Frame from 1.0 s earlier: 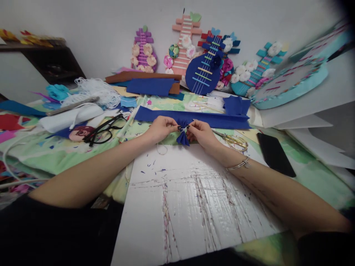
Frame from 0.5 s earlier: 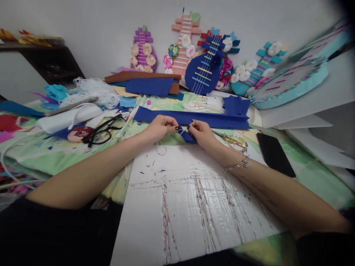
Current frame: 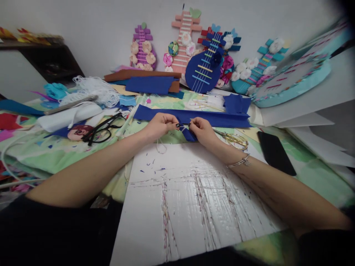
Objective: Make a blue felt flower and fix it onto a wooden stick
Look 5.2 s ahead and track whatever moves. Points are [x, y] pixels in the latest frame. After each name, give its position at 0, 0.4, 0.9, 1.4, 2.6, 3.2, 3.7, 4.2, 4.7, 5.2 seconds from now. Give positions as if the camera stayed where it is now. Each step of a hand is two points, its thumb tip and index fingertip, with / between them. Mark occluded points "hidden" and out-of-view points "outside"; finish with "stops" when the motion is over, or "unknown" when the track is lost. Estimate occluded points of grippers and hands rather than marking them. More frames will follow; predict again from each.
pleated blue felt flower: [186, 132] [183, 130] [180, 128] [181, 128] [182, 126] [179, 126] [179, 128] [181, 134] [181, 135] [182, 130]
white string: [184, 127] [181, 129] [180, 129] [179, 127] [179, 124] [178, 126] [178, 128] [169, 135] [169, 135] [171, 132]
gold-handled scissors: [230, 137] [230, 137] [230, 137] [230, 137] [230, 137] [230, 137] [230, 137] [231, 140] [231, 139] [228, 120]
left hand: [181, 128]/[178, 129] [181, 123]/[180, 124] [178, 112]/[180, 118] [179, 122]/[178, 125] [177, 127]/[179, 119] [178, 130]/[179, 124] [177, 129]/[177, 124] [177, 134]/[177, 127] [176, 134]/[175, 133] [178, 131]/[176, 128]
right hand: [188, 125]/[190, 127] [178, 137]/[182, 127] [180, 132]/[183, 131] [181, 131]/[183, 131] [186, 125]/[188, 122] [185, 126]/[186, 123] [183, 127]/[184, 124] [233, 140]/[233, 138] [237, 141]/[235, 140] [221, 128]/[227, 126]

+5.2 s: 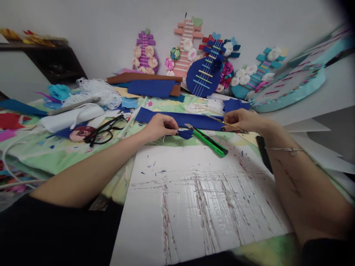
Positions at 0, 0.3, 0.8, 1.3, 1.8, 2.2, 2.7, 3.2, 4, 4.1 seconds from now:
white string: [172, 135] [178, 135] stops
gold-handled scissors: [227, 125] [204, 135] [198, 134] stops
right hand: [221, 133]/[226, 130] [203, 143]/[210, 134] [200, 141]/[207, 133] [200, 141]/[206, 133] stops

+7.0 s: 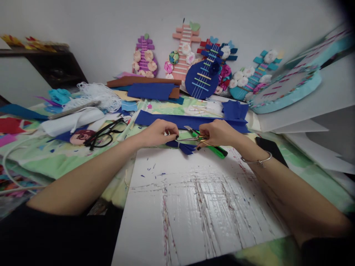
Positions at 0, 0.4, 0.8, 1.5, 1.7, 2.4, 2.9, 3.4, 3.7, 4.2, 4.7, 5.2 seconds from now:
pleated blue felt flower: [182, 146] [182, 146] [182, 146] [183, 146] [183, 146] [182, 146] [182, 144] [182, 141] [181, 141] [179, 137] [180, 139] [180, 136]
gold-handled scissors: [197, 139] [197, 139] [199, 135] [213, 135] [218, 137] stops
right hand: [199, 146]/[205, 137] [199, 145]/[206, 138] [201, 141]/[207, 135] [208, 129]/[204, 132] [185, 143]/[183, 145] [186, 142]/[183, 145] [186, 142]/[185, 144] [187, 139]/[185, 141] [187, 140]/[186, 142] [184, 140]/[183, 139] [184, 141]/[183, 142] [186, 137]/[184, 132]

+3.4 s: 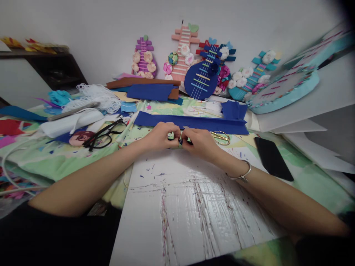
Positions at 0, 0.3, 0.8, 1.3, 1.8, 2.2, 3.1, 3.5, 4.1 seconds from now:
left hand: [176, 140]/[177, 141] [176, 140]/[177, 140] [176, 132]/[176, 133] [179, 141]/[179, 141] [178, 136]/[176, 136] [180, 137]/[181, 135] [180, 140]/[182, 136] [181, 144]/[184, 137] [180, 142]/[180, 137]
right hand: [185, 140]/[184, 141] [186, 141]/[185, 142] [183, 141]/[181, 139] [182, 141]/[182, 142] [184, 137]/[183, 132] [185, 138]/[183, 137] [187, 137]/[184, 138] [187, 138]/[184, 140] [184, 139]/[182, 141]

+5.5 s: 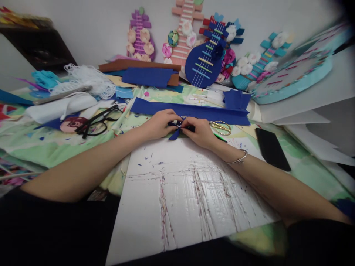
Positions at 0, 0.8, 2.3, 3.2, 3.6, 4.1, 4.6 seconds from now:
left hand: [177, 127]/[183, 124] [178, 127]/[178, 130] [176, 129]/[177, 134] [178, 130]/[180, 131] [179, 132]/[179, 134] [177, 132]/[179, 133] [178, 128]/[179, 130]

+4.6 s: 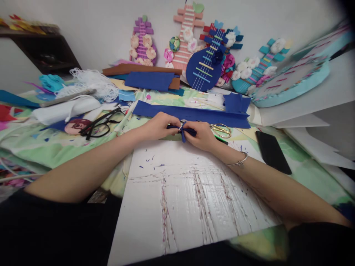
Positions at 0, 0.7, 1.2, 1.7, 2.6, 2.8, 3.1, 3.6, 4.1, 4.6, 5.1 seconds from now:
left hand: [179, 130]/[180, 132] [178, 129]/[179, 130] [178, 128]/[181, 128] [176, 130]/[180, 130] [177, 126]/[180, 123] [177, 125]/[178, 123] [178, 128]/[178, 130] [176, 128]/[180, 131] [181, 133]/[179, 134] [179, 133]/[177, 136] [180, 128]/[180, 132]

